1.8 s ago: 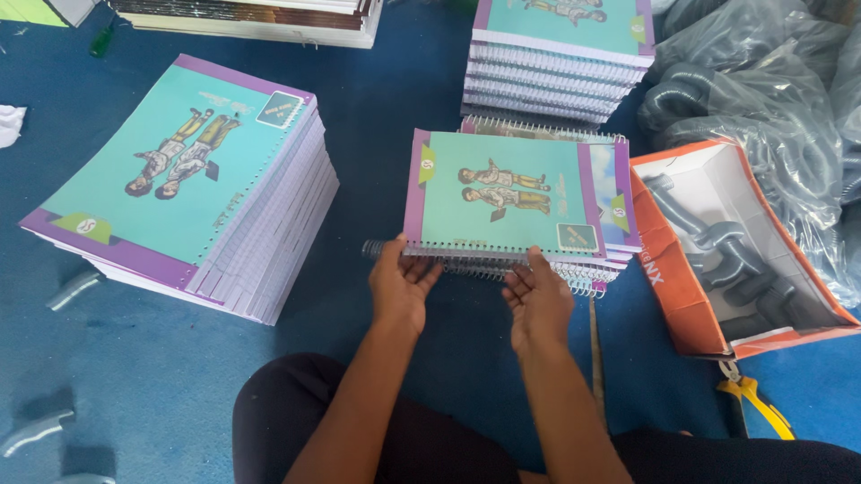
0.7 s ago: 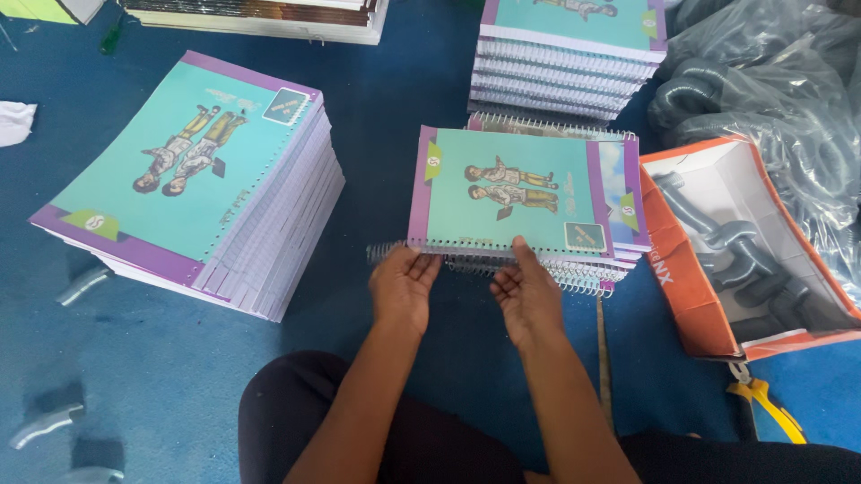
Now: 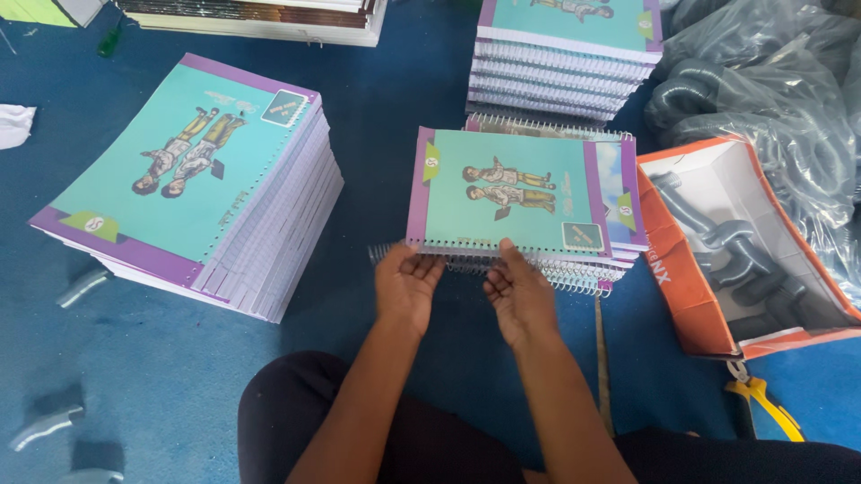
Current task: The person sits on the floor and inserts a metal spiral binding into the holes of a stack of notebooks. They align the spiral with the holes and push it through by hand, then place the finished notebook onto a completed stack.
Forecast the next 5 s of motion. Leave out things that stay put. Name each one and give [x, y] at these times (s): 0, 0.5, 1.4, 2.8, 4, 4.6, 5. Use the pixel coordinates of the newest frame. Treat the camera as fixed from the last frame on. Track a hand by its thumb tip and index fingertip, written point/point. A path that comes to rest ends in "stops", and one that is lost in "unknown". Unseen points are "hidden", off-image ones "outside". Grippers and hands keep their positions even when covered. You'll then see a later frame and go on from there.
left hand: [410, 242]/[418, 238] [410, 227]/[422, 250] [412, 226]/[426, 253] [418, 237]/[416, 242] [430, 241]/[424, 250] [429, 249]/[421, 252] [417, 230]/[437, 247]
right hand: [504, 245]/[505, 257] [500, 255]/[505, 245] [549, 257]/[549, 260] [548, 240]/[528, 267] [509, 258]/[515, 252] [521, 239]/[507, 246] [505, 251]/[510, 254]

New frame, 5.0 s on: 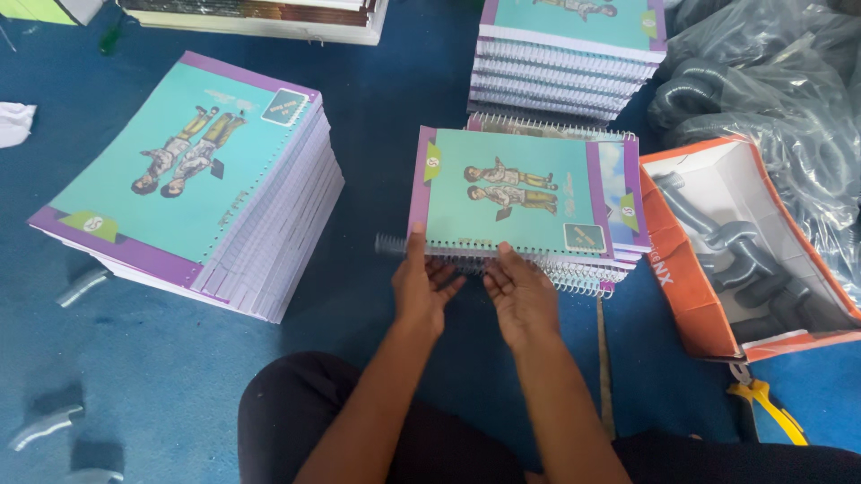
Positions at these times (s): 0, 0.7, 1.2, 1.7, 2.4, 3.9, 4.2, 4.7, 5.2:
left hand: [417, 230]/[438, 247] [418, 230]/[421, 233] [404, 232]/[404, 232] [404, 227]/[416, 228] [425, 236]/[421, 241] [420, 228]/[420, 233] [425, 217]/[426, 231] [415, 239]/[416, 232] [398, 224]/[418, 228]
right hand: [506, 251]/[510, 254] [512, 247]/[511, 243] [507, 247]/[509, 251] [545, 260]/[540, 260] [550, 247]/[540, 255] [521, 256]/[523, 252] [512, 255]/[521, 251] [519, 238]/[513, 255] [513, 252]/[517, 252]

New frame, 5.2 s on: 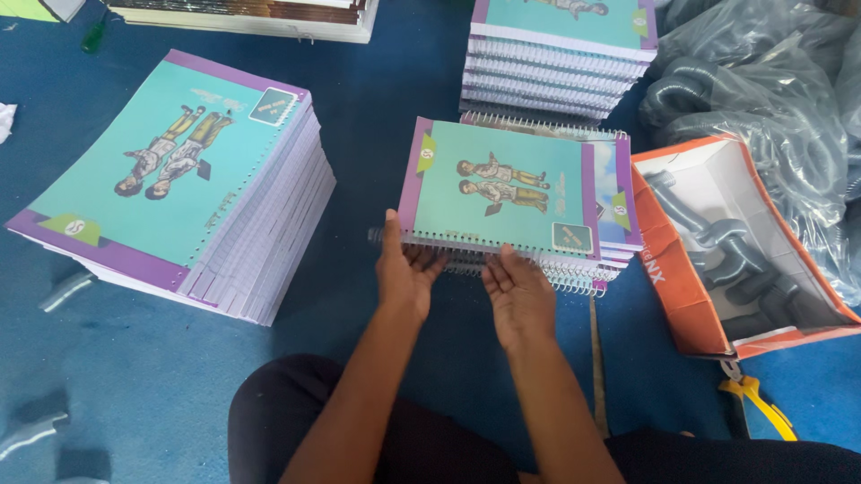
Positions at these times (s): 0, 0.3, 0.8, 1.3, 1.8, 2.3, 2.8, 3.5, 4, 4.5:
left hand: [391, 224]/[411, 227] [411, 239]/[412, 235] [392, 224]/[410, 228] [407, 221]/[410, 242] [425, 231]/[428, 233] [445, 236]/[438, 243] [405, 229]/[417, 232] [396, 234]/[404, 231] [396, 222]/[414, 237] [406, 222]/[407, 246]
right hand: [506, 252]/[511, 252] [512, 237]/[506, 252] [508, 248]/[510, 254] [548, 256]/[539, 257] [547, 246]/[540, 256] [552, 240]/[530, 263] [524, 243]/[519, 253] [527, 242]/[521, 254] [521, 250]/[526, 254] [531, 252]/[536, 258]

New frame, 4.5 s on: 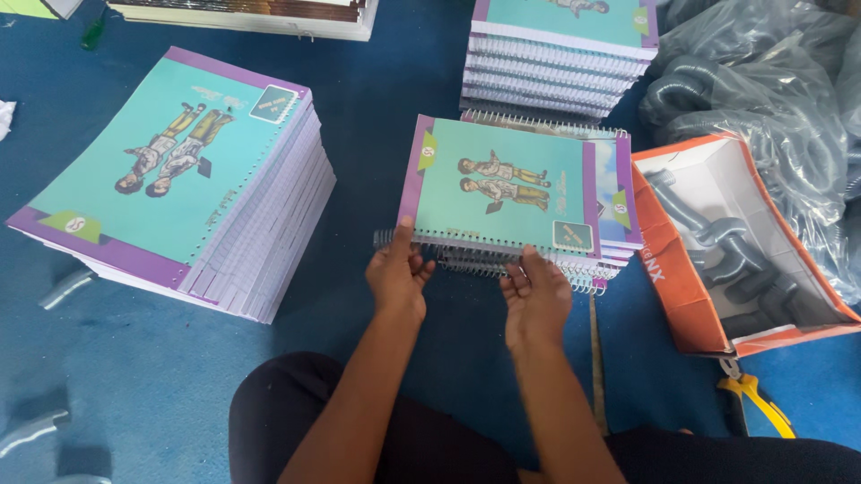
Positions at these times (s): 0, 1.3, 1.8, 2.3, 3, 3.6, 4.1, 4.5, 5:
left hand: [407, 220]/[407, 244] [408, 229]/[405, 232] [398, 227]/[410, 224] [415, 219]/[418, 229] [408, 228]/[404, 231] [409, 216]/[401, 225] [416, 229]/[411, 228] stops
right hand: [531, 250]/[536, 256] [559, 232]/[532, 257] [534, 238]/[527, 251] [528, 254]/[531, 243] [537, 248]/[533, 245] [529, 252]/[529, 249] [548, 236]/[527, 254] [534, 249]/[531, 254] [561, 263]/[559, 264]

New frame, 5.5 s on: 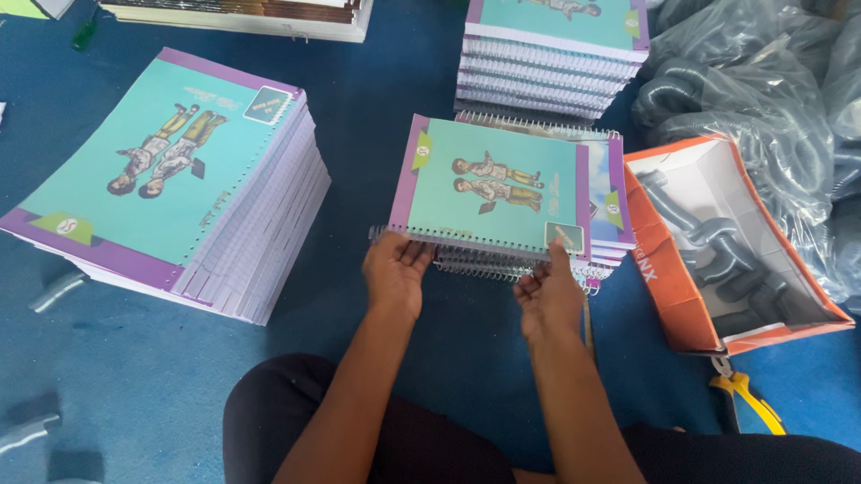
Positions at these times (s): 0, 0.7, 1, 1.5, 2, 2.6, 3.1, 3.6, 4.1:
left hand: [401, 232]/[403, 224] [396, 232]/[396, 224] [412, 228]/[399, 235] [406, 233]/[395, 230] [389, 228]/[398, 226] [382, 220]/[400, 231] [385, 222]/[394, 229] [396, 227]/[387, 224] [394, 226]/[399, 223]
right hand: [557, 239]/[542, 259] [535, 246]/[528, 254] [545, 246]/[533, 250] [534, 244]/[529, 262] [529, 242]/[526, 255] [558, 266]/[556, 262] [567, 260]/[558, 259] [570, 242]/[549, 261] [553, 244]/[540, 249]

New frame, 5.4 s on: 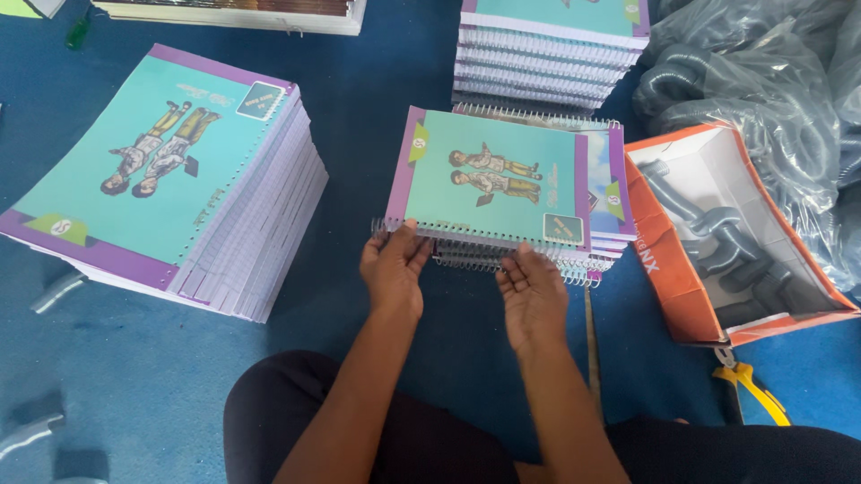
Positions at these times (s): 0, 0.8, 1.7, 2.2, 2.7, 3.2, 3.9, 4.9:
left hand: [409, 227]/[393, 229] [403, 222]/[398, 225] [406, 233]/[392, 219] [423, 225]/[412, 223] [434, 224]/[427, 234] [398, 222]/[397, 231] [394, 220]/[397, 224] [394, 215]/[397, 225]
right hand: [525, 248]/[530, 251] [542, 244]/[548, 254] [547, 234]/[538, 246] [524, 246]/[532, 250] [514, 250]/[522, 244] [536, 247]/[536, 247] [573, 252]/[564, 255] [571, 240]/[551, 240]

